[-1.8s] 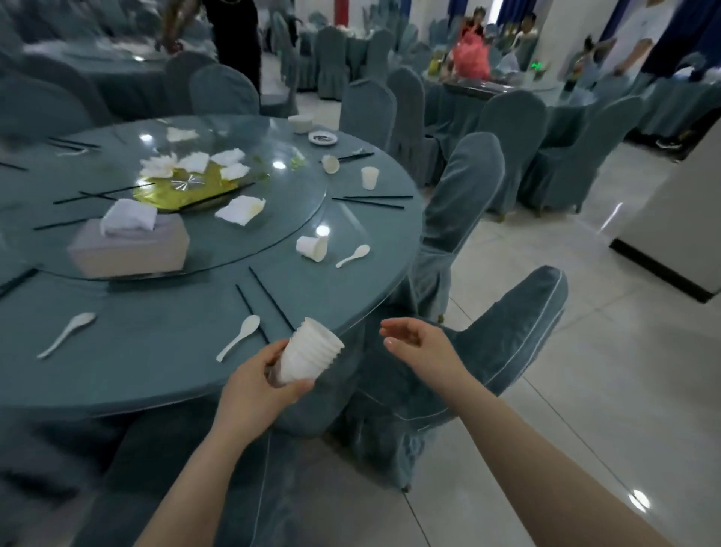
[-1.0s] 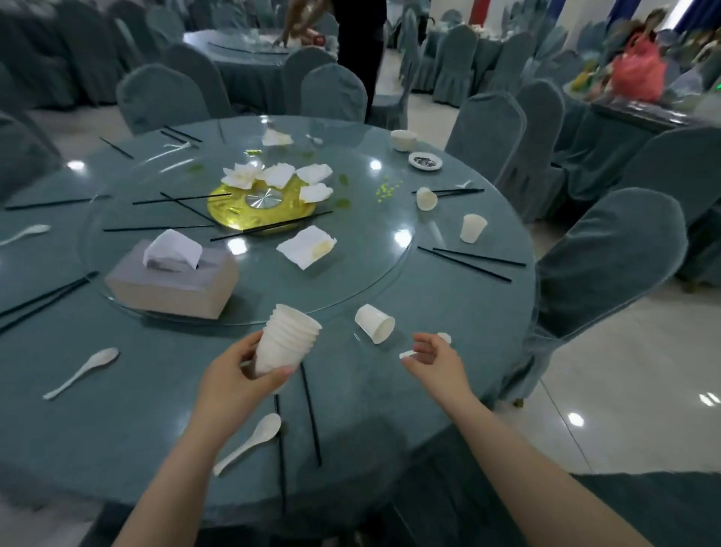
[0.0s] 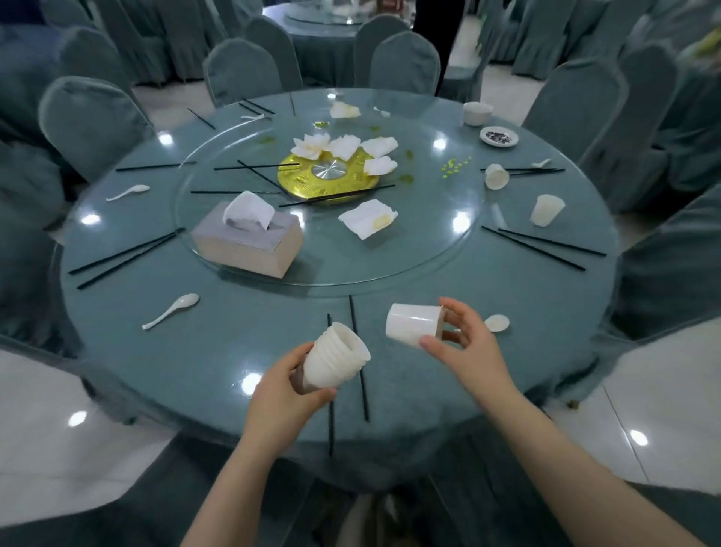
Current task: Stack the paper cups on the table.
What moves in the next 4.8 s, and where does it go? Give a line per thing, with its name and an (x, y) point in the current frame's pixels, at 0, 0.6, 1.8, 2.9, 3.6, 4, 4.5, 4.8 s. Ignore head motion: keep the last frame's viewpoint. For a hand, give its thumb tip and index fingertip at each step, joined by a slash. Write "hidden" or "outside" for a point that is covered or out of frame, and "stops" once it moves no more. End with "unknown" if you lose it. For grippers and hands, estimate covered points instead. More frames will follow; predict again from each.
stack of white paper cups: (335, 356) (502, 511) outside (699, 236) (570, 192) (517, 191) (517, 201) (558, 208)
white paper cup: (413, 325) (566, 516) hidden hidden hidden hidden hidden hidden
white paper cup: (546, 210) (546, 210) (546, 210) (546, 210) (549, 210) (508, 192) (506, 186) (556, 180)
white paper cup: (496, 176) (496, 176) (496, 176) (496, 176) (496, 176) (498, 175) (499, 193) (532, 201)
left hand: (333, 396)/(323, 350) outside/(505, 484) outside (718, 256)/(687, 240) (590, 200)/(559, 196) (532, 204)/(514, 193) (533, 214)/(515, 201) (574, 225)/(555, 209)
right hand: (419, 341)/(437, 301) (564, 522)/(568, 467) outside outside (565, 212)/(550, 190) (523, 193)/(508, 179) (520, 189)/(508, 170) (568, 182)/(557, 166)

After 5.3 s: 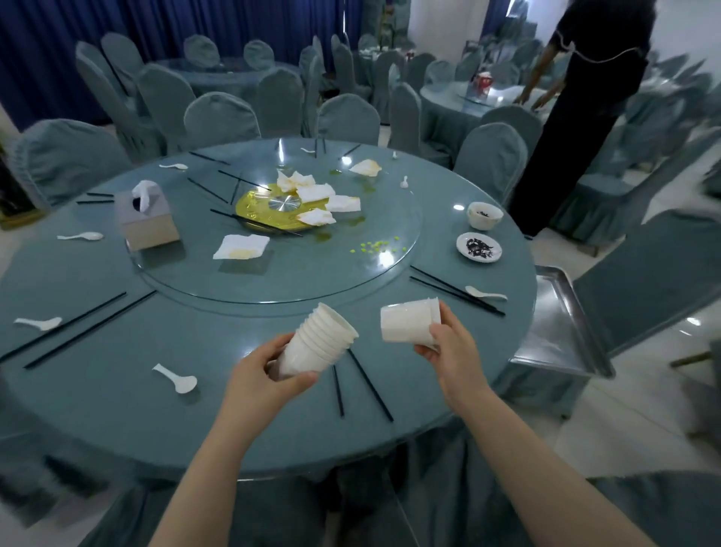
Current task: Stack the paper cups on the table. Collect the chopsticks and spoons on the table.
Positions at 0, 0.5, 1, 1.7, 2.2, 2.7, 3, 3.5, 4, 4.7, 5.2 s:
stack of white paper cups: (317, 343) (514, 383) outside outside (653, 268) (556, 259) (515, 258) (462, 243) (455, 243) stops
white paper cup: (431, 320) outside outside hidden hidden hidden hidden hidden hidden hidden hidden
white paper cup: (406, 323) (639, 405) outside hidden hidden hidden hidden hidden hidden hidden hidden
pair of black chopsticks: (456, 290) (456, 290) (456, 290) (456, 290) (456, 290) (456, 290) (456, 290) (456, 290) (453, 288) (471, 302) (545, 351)
white soup spoon: (482, 293) (482, 293) (482, 293) (482, 293) (482, 293) (482, 293) (482, 293) (482, 293) (482, 293) (478, 295) (506, 304)
left hand: (315, 379)/(304, 339) (535, 442)/(529, 387) outside outside (699, 284)/(680, 265) (564, 297)/(555, 280) (518, 306)/(489, 302) (509, 323)/(468, 325) (481, 299)/(475, 307) (500, 328)/(507, 322) (581, 357)/(566, 344)
right hand: (427, 329)/(414, 306) outside outside outside (697, 269)/(679, 253) (586, 256)/(571, 239) (535, 256)/(524, 240) (480, 243)/(472, 226) (490, 275)/(493, 268) (484, 293)/(488, 293) (517, 309)/(514, 304)

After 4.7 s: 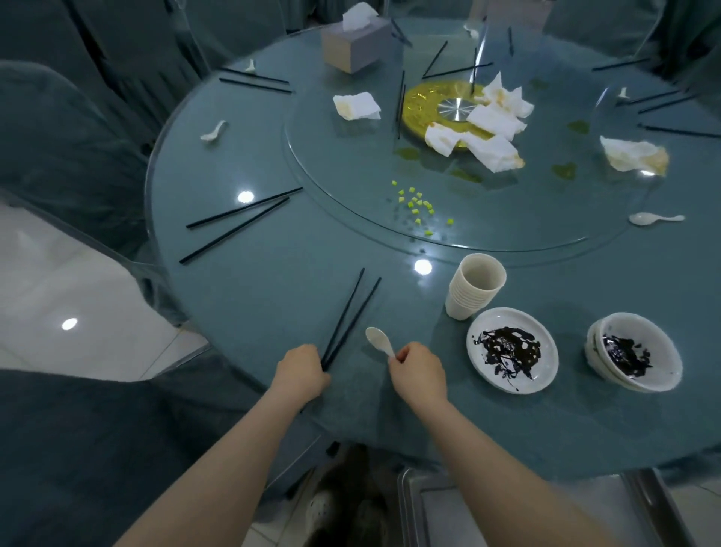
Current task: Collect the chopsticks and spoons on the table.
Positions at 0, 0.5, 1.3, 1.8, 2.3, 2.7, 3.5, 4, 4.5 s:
pair of black chopsticks: (346, 323) (126, 323) outside outside outside outside (89, 81) (82, 89) (13, 57)
white soup spoon: (381, 342) (282, 327) outside (46, 236) (78, 220) (169, 231) (213, 209) (160, 141) (7, 57)
pair of black chopsticks: (239, 220) (239, 220) (239, 220) (239, 220) (239, 220) (239, 220) (239, 208) (179, 138) (15, 55)
left hand: (320, 373)/(313, 370) (125, 385)/(142, 360) outside outside outside outside (82, 86)/(83, 102) (77, 88)/(85, 100) (0, 52)/(13, 58)
right hand: (391, 355)/(397, 363) (292, 354)/(289, 342) outside (52, 248)/(47, 253) (73, 241)/(76, 241) (159, 249)/(166, 253) (206, 224)/(203, 228) (154, 156)/(149, 161) outside/(7, 79)

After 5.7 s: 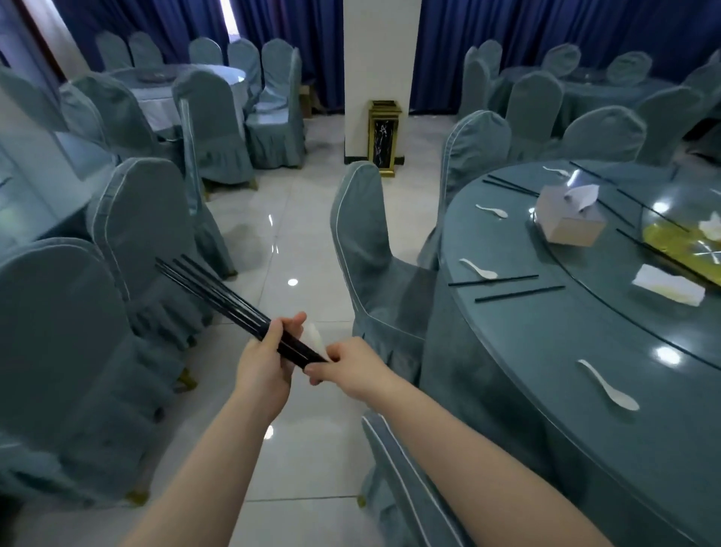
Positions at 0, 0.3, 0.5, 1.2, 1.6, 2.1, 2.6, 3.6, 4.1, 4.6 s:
pair of black chopsticks: (246, 316) (278, 285) (292, 263) (371, 222) (444, 202) (466, 215) (463, 216) (458, 222) (447, 220) (430, 218)
white soup spoon: (314, 339) (350, 304) (370, 281) (538, 351) (614, 388) (591, 351) (564, 320) (542, 310) (508, 280) (495, 252)
pair of black chopsticks: (257, 316) (286, 292) (300, 269) hidden hidden hidden hidden hidden hidden hidden
white soup spoon: (612, 389) (612, 389) (612, 389) (612, 389) (612, 389) (600, 355) (571, 323) (542, 312) hidden hidden
left hand: (274, 320)/(289, 324) (280, 275)/(288, 278) (298, 255)/(305, 259) (379, 216)/(383, 218) (452, 199)/(457, 201) (473, 214)/(477, 216) (469, 214)/(474, 217) (465, 219)/(470, 222) (454, 218)/(458, 220) (436, 215)/(442, 215)
right hand: (306, 367)/(311, 377) (335, 324)/(338, 334) (352, 296)/(351, 299) (511, 355)/(503, 355) (598, 389)/(591, 385) (584, 362)/(600, 370) (554, 320)/(567, 332) (549, 321)/(552, 317) (501, 288)/(505, 289) (498, 258)/(496, 262)

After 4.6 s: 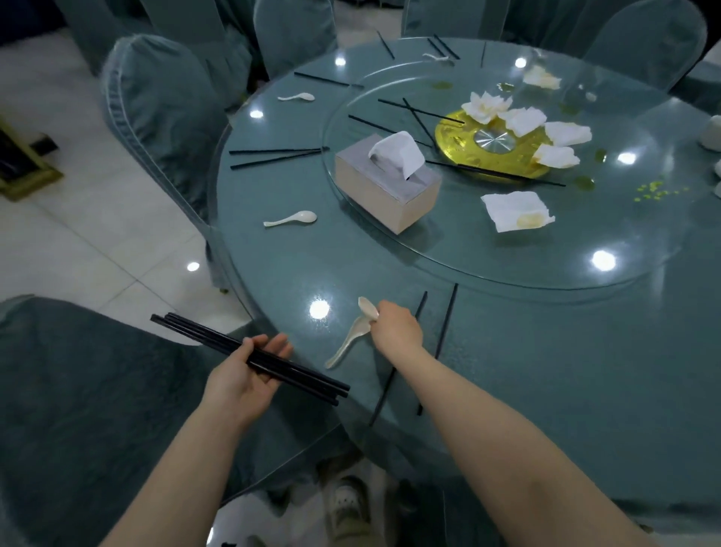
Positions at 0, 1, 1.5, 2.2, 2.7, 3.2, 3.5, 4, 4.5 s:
pair of black chopsticks: (250, 358) (214, 368) (256, 367) (350, 355) (402, 334) (342, 327) (261, 329) outside outside
white soup spoon: (368, 309) (333, 322) (443, 349) (476, 377) (513, 382) (478, 347) (416, 316) (191, 341) outside
white soup spoon: (351, 337) (334, 322) hidden hidden hidden hidden hidden hidden hidden
pair of black chopsticks: (420, 352) (420, 352) (420, 352) (420, 352) (416, 329) (353, 339) (276, 327) hidden hidden
left hand: (252, 337)/(267, 339) (217, 349)/(230, 350) (263, 349)/(270, 353) (380, 341)/(365, 351) (395, 352)/(387, 353) (346, 316)/(354, 324) (263, 311)/(258, 316) outside outside
right hand: (381, 318)/(379, 320) (351, 335)/(352, 325) (414, 362)/(456, 365) (475, 388)/(482, 399) (513, 394)/(519, 403) (480, 361)/(483, 371) (422, 330)/(423, 342) (192, 357)/(201, 368) outside

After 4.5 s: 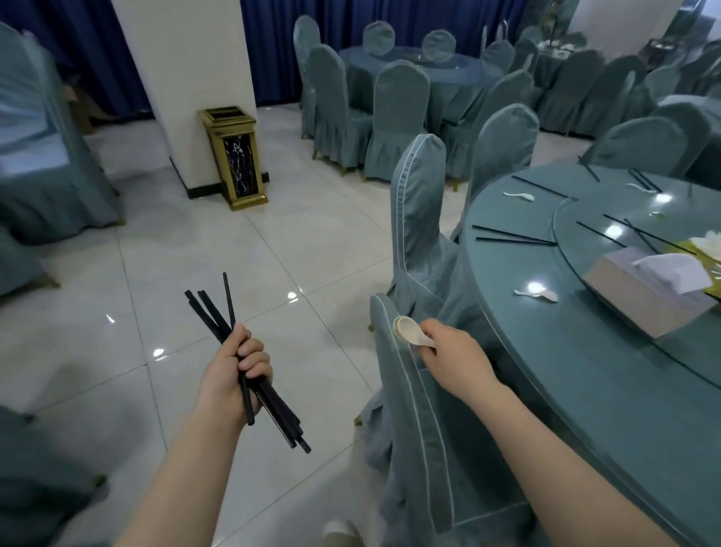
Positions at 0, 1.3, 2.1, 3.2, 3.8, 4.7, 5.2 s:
pair of black chopsticks: (246, 367) (381, 153) (492, 210) (525, 230) (520, 182) (639, 204) (621, 235)
white soup spoon: (412, 333) (462, 238) (555, 293) (554, 284) (578, 222) (720, 230) outside
pair of black chopsticks: (514, 237) (514, 237) (514, 237) (501, 234) (520, 185) hidden hidden
single black chopstick: (603, 235) (603, 235) (603, 235) (603, 235) (603, 235) (603, 235) (626, 246)
left hand: (243, 322)/(244, 338) (390, 140)/(392, 143) (505, 211)/(502, 214) (514, 232)/(508, 229) (540, 179)/(527, 179) (621, 214)/(622, 210) (623, 242)/(621, 236)
right hand: (421, 343)/(427, 346) (457, 244)/(451, 246) (541, 295)/(546, 298) (543, 285)/(540, 287) (572, 224)/(562, 225) (707, 232)/(708, 235) outside

